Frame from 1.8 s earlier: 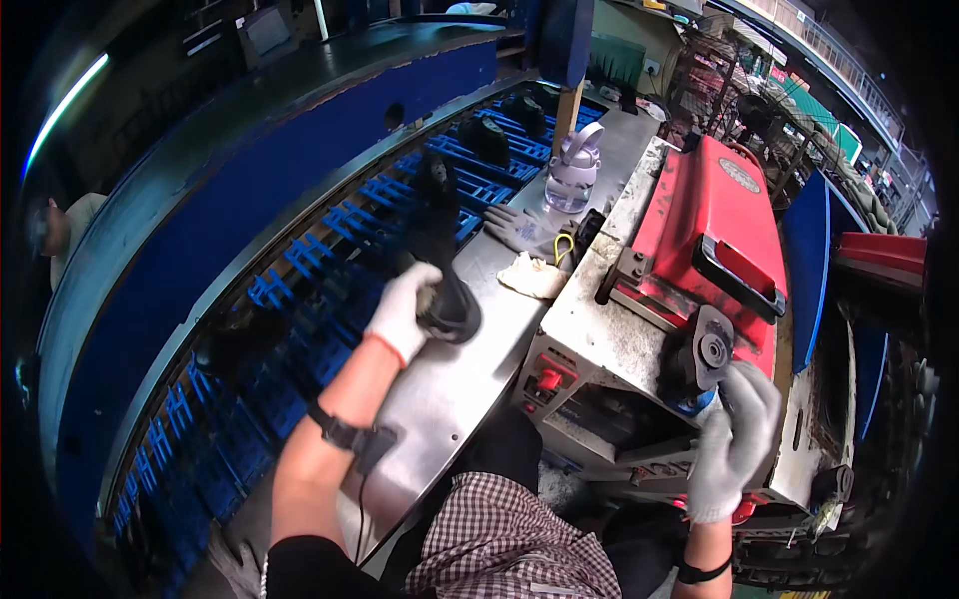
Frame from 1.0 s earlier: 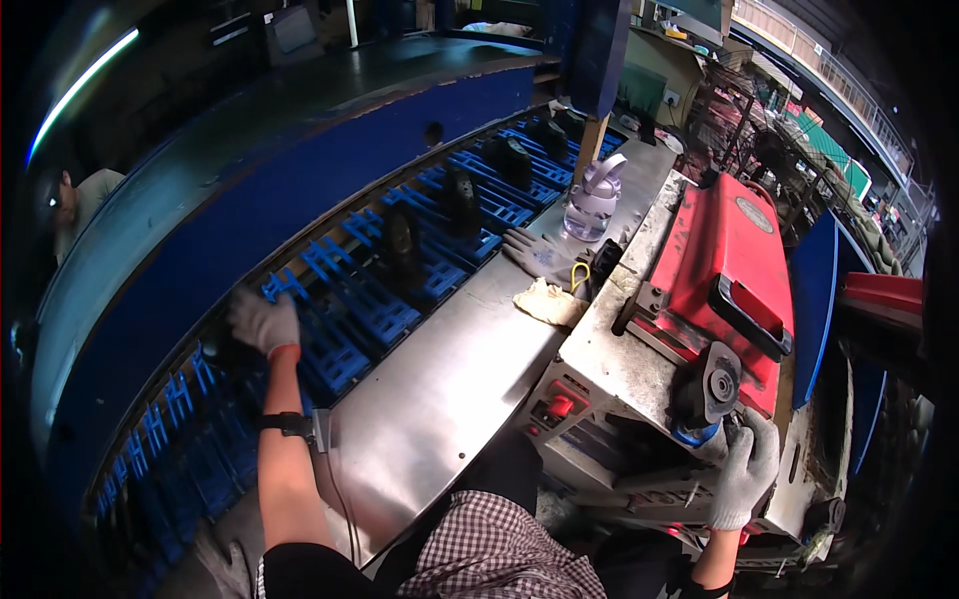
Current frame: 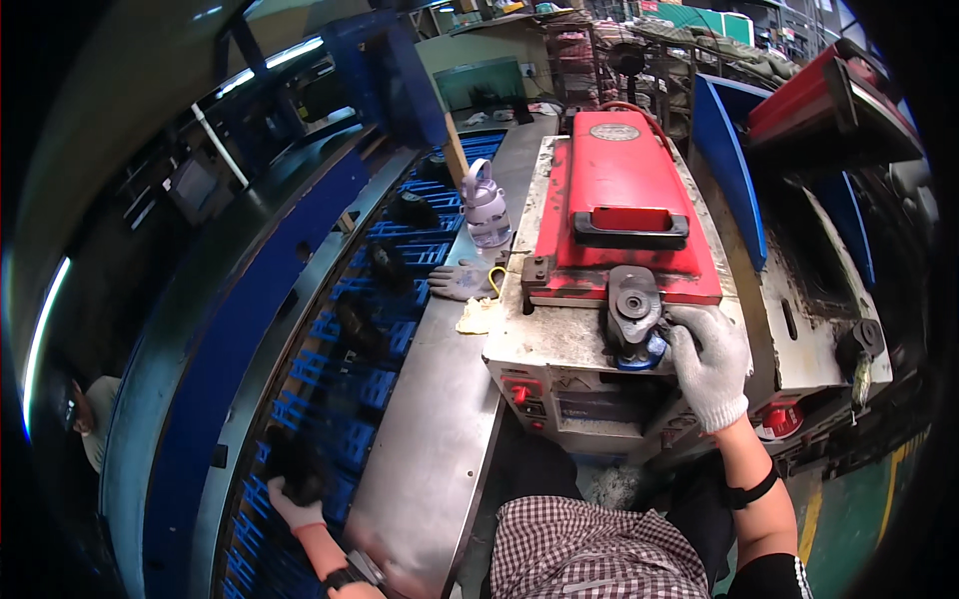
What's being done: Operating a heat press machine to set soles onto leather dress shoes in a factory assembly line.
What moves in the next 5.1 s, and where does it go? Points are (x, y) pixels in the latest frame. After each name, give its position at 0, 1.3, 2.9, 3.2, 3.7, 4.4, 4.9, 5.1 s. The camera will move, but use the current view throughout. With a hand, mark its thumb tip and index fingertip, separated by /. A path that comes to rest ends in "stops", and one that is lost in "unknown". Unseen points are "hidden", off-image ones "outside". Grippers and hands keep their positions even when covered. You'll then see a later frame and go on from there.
black leather dress shoe: (292, 464) (799, 226) hidden hidden hidden hidden hidden hidden
red press lid with black handle: (824, 112) (824, 112) (810, 215) (812, 214) (817, 210) (821, 222) stops
left hand: (275, 476)/(284, 463) (863, 119)/(846, 55) (862, 285)/(855, 277) (858, 290)/(851, 281) (855, 300)/(858, 279) (666, 253)/(630, 248) (670, 257)/(646, 259) (670, 257)/(649, 258)
right hand: (680, 329)/(678, 316) (804, 261)/(807, 228) (848, 399)/(855, 377) (846, 388)/(852, 373) (865, 285)/(867, 263) (853, 287)/(856, 274) stops

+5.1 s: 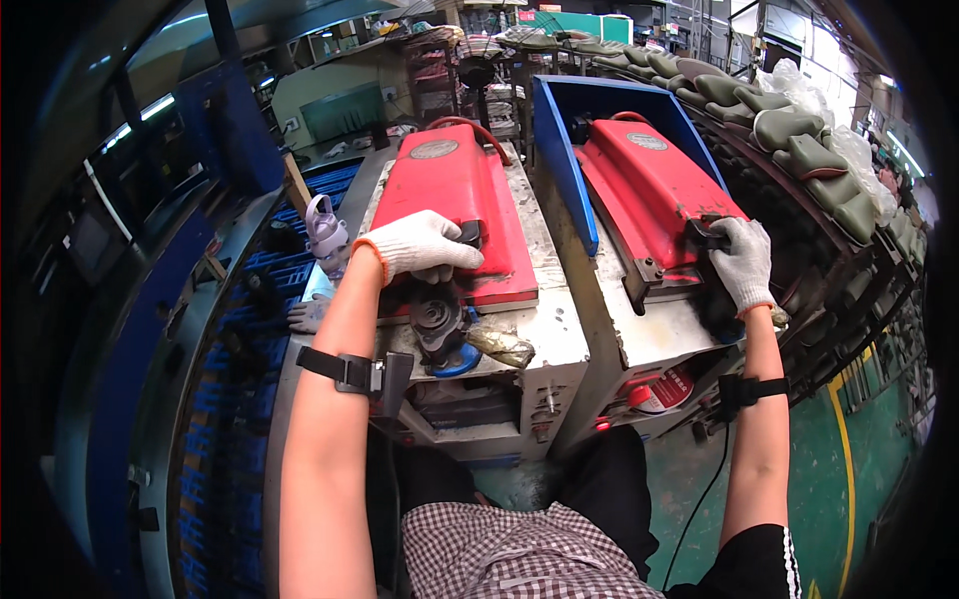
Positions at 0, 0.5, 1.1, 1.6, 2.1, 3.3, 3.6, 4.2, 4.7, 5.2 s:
black leather dress shoe: hidden hidden hidden hidden hidden hidden hidden (424, 260) (445, 202) (405, 246)
red press lid with black handle: (445, 202) (445, 202) (445, 202) (445, 202) (445, 202) (445, 202) (445, 202) (448, 175) (433, 90) (425, 106)
left hand: (479, 261)/(461, 266) (477, 259)/(457, 264) (479, 258)/(451, 265) (481, 262)/(452, 265) (477, 267)/(451, 255) (474, 267)/(452, 253) (484, 269)/(462, 261) (436, 160)/(430, 118) (389, 179)/(369, 116) (326, 315)/(346, 292)
right hand: (718, 248)/(717, 230) (719, 245)/(717, 229) (716, 247)/(717, 230) (717, 248)/(718, 230) (719, 250)/(718, 229) (577, 281)/(570, 253) (438, 392)/(436, 340) (470, 290)/(461, 271) (418, 235)/(444, 204) (476, 223)/(447, 217)

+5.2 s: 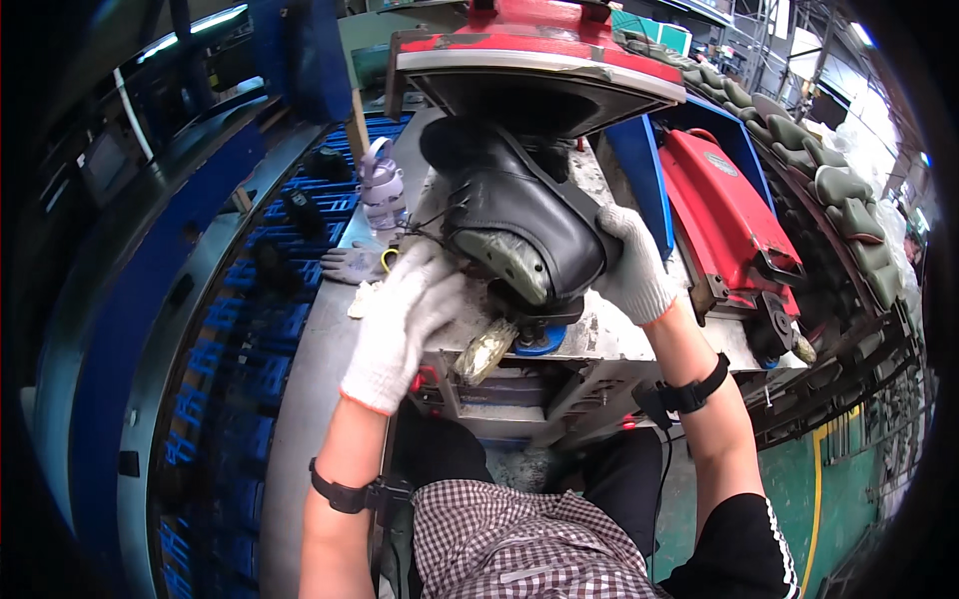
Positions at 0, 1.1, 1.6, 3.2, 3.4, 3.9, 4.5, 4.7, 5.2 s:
black leather dress shoe: (512, 210) (236, 329) (248, 313) stops
black leather dress shoe: hidden (179, 479) (171, 488) (519, 193) (524, 179) (530, 178) hidden hidden hidden
red press lid with black handle: (536, 57) (536, 57) (536, 57) (536, 57) (536, 57) (549, 66) (549, 171) stops
left hand: (412, 267)/(425, 245) (247, 325)/(224, 317) (172, 435)/(147, 451) (430, 151)/(429, 148) (461, 151)/(449, 100) (575, 12)/outside (578, 246)/(551, 252) (571, 250)/(545, 252) (573, 253)/(546, 252)
right hand: (598, 205)/(556, 190) (611, 291)/(605, 271) (620, 289)/(618, 272) (516, 173)/(527, 152) (491, 208)/(499, 182) (540, 248)/(543, 213) (486, 382)/(433, 374) (512, 339)/(453, 324) (687, 345)/(647, 322)

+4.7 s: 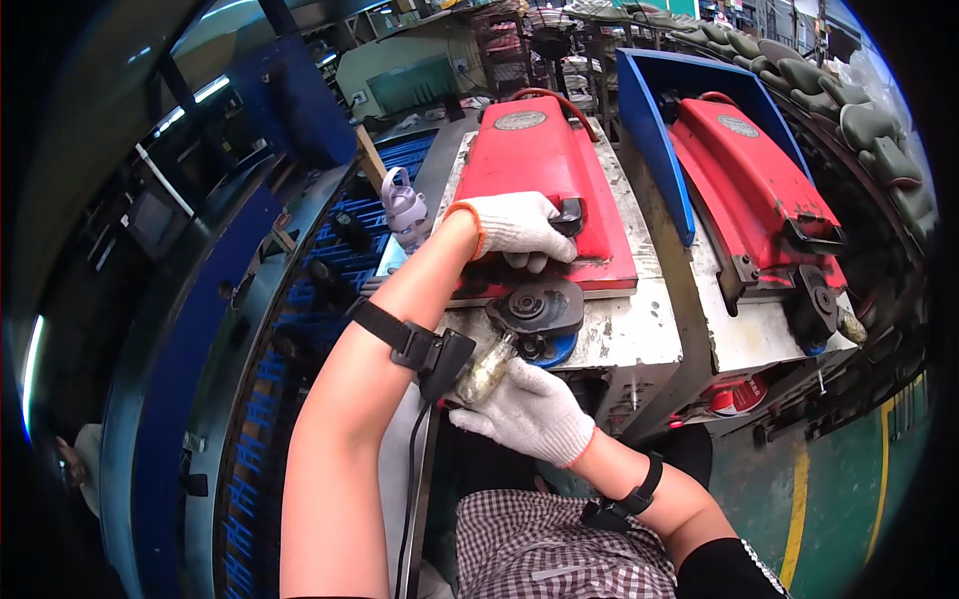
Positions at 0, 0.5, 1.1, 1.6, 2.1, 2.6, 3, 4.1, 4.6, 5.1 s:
right hand: (513, 356)/(461, 345) (707, 344)/(665, 320) (846, 284)/(845, 283) stops

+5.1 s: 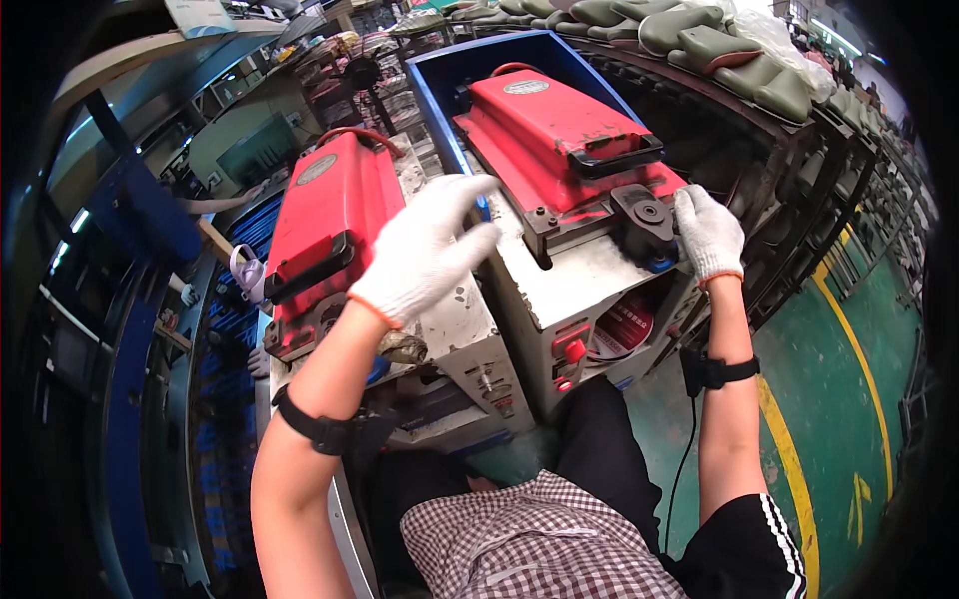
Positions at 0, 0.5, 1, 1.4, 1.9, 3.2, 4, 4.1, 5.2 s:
black leather dress shoe: hidden hidden (552, 153) (569, 141) (406, 295) (268, 465) (230, 475) stops
black leather dress shoe: hidden hidden hidden hidden hidden (223, 576) (223, 576) (223, 576) (242, 550)
red press lid with black handle: (554, 138) (560, 133) (586, 21) outside (541, 34) stops
left hand: (486, 232)/(481, 186) (562, 245)/(578, 195) (534, 40)/outside (537, 32)/outside (339, 347)/(336, 292) (264, 487)/(268, 467) (236, 482)/(217, 488) (229, 490)/(209, 496) (246, 581)/(249, 557)
right hand: (678, 194)/(683, 197) (645, 296)/(650, 256) (565, 175)/(573, 135) (590, 108)/(587, 137) (464, 356)/(444, 315) (325, 457)/(297, 425) (434, 313)/(425, 296) (436, 311)/(427, 294) (399, 341)/(395, 324)

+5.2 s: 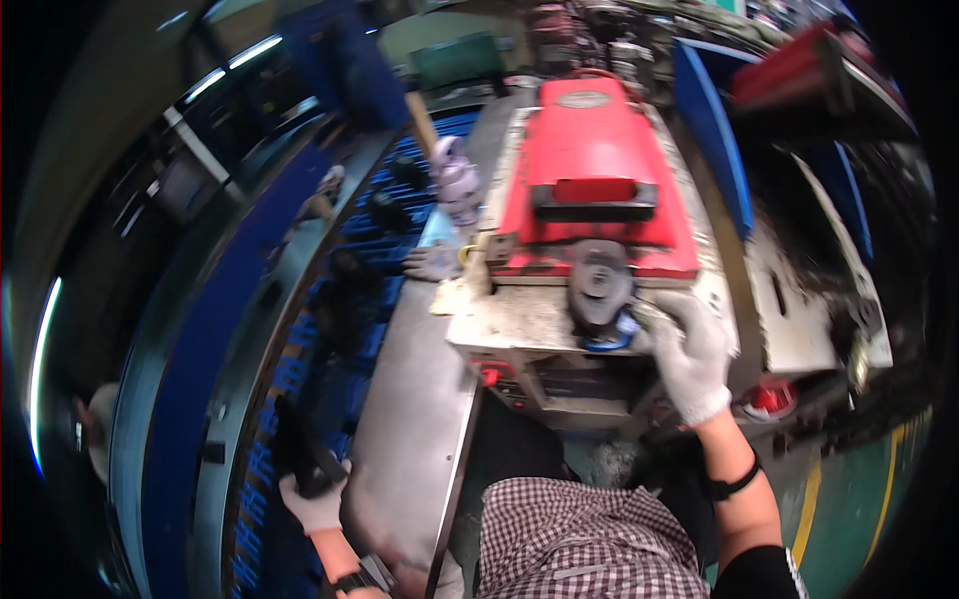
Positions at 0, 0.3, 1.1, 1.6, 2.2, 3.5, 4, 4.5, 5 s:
black leather dress shoe: (304, 446) (402, 387) (833, 220) (793, 189) (793, 185) hidden hidden hidden hidden
red press lid with black handle: (824, 87) (824, 87) (824, 87) (824, 87) (824, 86) (813, 180) stops
left hand: (286, 474)/(302, 450) (363, 471)/(382, 384) (840, 192)/(771, 87) unknown
right hand: (653, 319)/(656, 301) (643, 347)/(651, 314) (860, 215)/(854, 195) (792, 225)/(788, 193) (793, 228)/(791, 196) (882, 286)/(887, 262) (853, 264)/(857, 249) (836, 248)/(839, 240) (837, 249)/(841, 241)

